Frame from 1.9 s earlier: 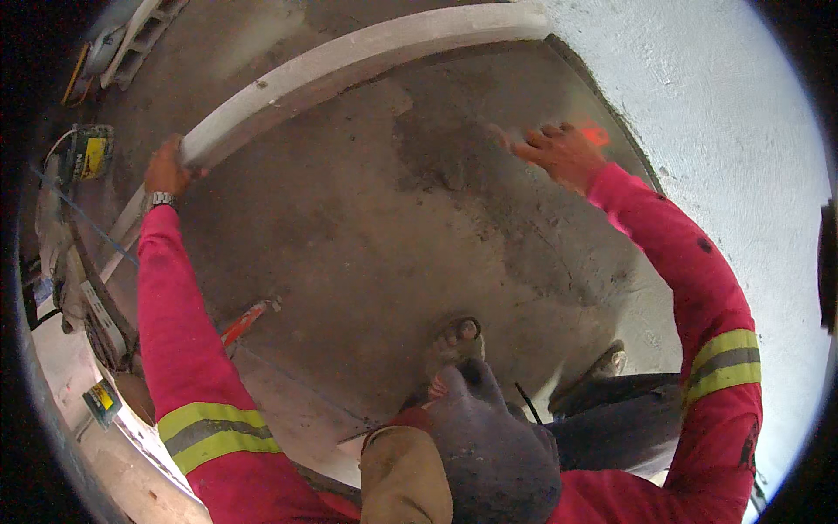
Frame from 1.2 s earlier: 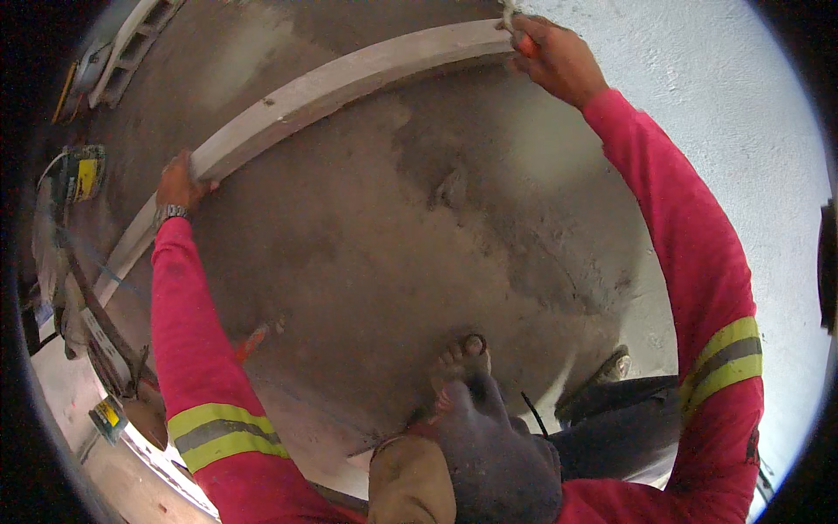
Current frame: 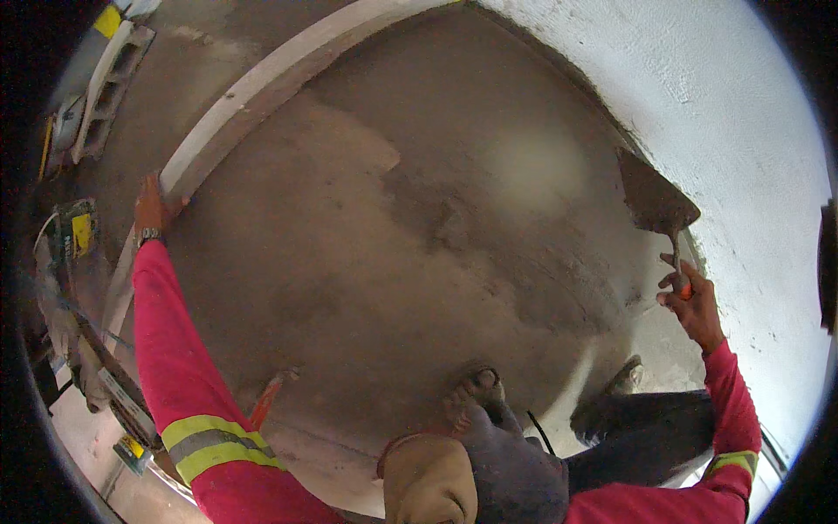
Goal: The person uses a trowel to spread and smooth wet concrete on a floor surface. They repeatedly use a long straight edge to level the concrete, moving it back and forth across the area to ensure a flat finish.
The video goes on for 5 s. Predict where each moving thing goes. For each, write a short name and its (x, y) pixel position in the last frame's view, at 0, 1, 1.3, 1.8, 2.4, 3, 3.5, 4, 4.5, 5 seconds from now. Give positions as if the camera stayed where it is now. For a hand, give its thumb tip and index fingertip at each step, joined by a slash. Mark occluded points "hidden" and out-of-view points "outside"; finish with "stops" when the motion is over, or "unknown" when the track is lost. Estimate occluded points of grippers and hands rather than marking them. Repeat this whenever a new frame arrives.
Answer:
long pale straight edge board: (229, 115) (227, 142) (224, 142) (231, 146) (227, 189) (252, 200) (283, 203) (309, 229) (250, 194) (269, 202)
trowel with orange handle: (672, 233) outside outside (275, 44) (289, 51) (317, 64) (352, 74) (391, 102) (310, 60) (333, 69)
left hand: (175, 200)/(153, 174) (186, 254)/(159, 227) (197, 248)/(159, 226) (206, 248)/(167, 220) (218, 266)/(182, 233) (237, 281)/(194, 245) (259, 294)/(216, 258) (276, 308)/(239, 278) (236, 279)/(196, 252) (249, 288)/(207, 259)
right hand: (664, 297)/(666, 255) outside outside (300, 49)/(285, 37) (306, 56)/(307, 50) (351, 62)/(345, 56) (383, 83)/(371, 70) (427, 106)/(408, 92) (354, 64)/(330, 52) (363, 72)/(360, 69)

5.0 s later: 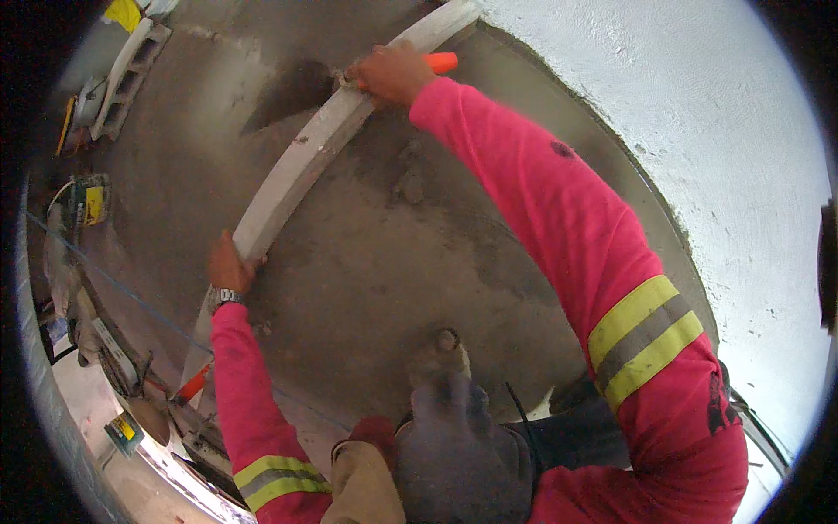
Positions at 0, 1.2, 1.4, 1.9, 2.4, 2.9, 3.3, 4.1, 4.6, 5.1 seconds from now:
long pale straight edge board: (284, 183) (330, 213) (338, 220) (302, 187) (285, 159) (278, 160) (268, 155) (271, 155) (258, 147) (266, 167)
trowel with orange handle: (340, 80) (408, 117) (422, 123) (483, 60) (386, 277) (417, 245) (410, 223) (437, 248) (395, 219) (437, 284)
left hand: (259, 259)/(226, 231) (291, 280)/(261, 247) (296, 282)/(268, 249) (262, 263)/(229, 231) (235, 249)/(203, 216) (232, 249)/(200, 219) (224, 248)/(192, 221) (227, 247)/(194, 218) (207, 252)/(179, 226) (212, 268)/(183, 245)
right hand: (364, 82)/(362, 80) (443, 131)/(429, 115) (450, 138)/(443, 127) (502, 118)/(502, 91) (404, 280)/(408, 289) (429, 252)/(429, 262) (422, 231)/(420, 242) (445, 261)/(442, 272) (419, 229)/(418, 244) (459, 293)/(457, 300)

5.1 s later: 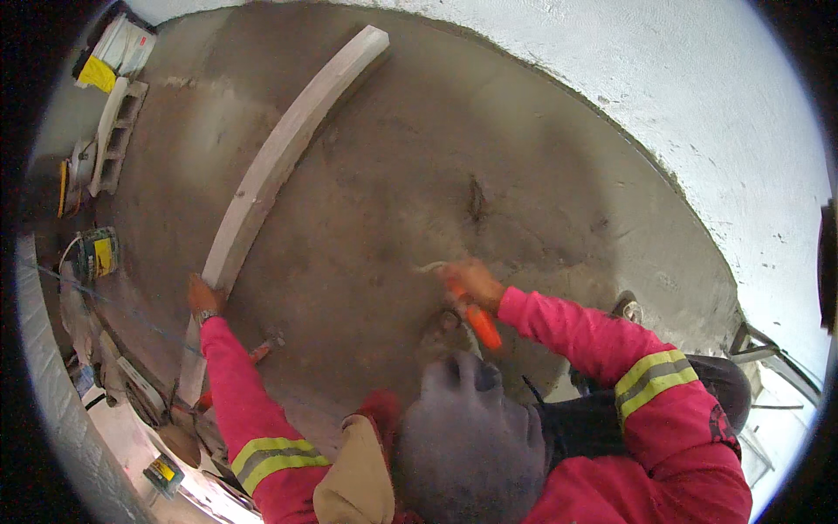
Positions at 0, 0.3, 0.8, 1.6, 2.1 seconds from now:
long pale straight edge board: (258, 190) (267, 214) stops
trowel with orange handle: (429, 267) (548, 254) (632, 211) (594, 255) (584, 248)
left hand: (223, 291)/(194, 274) (238, 282)/(222, 263) unknown
right hand: (452, 272)/(452, 280) (567, 266)/(567, 272) (640, 249)/(625, 224) (599, 277)/(588, 260) (587, 276)/(577, 259)

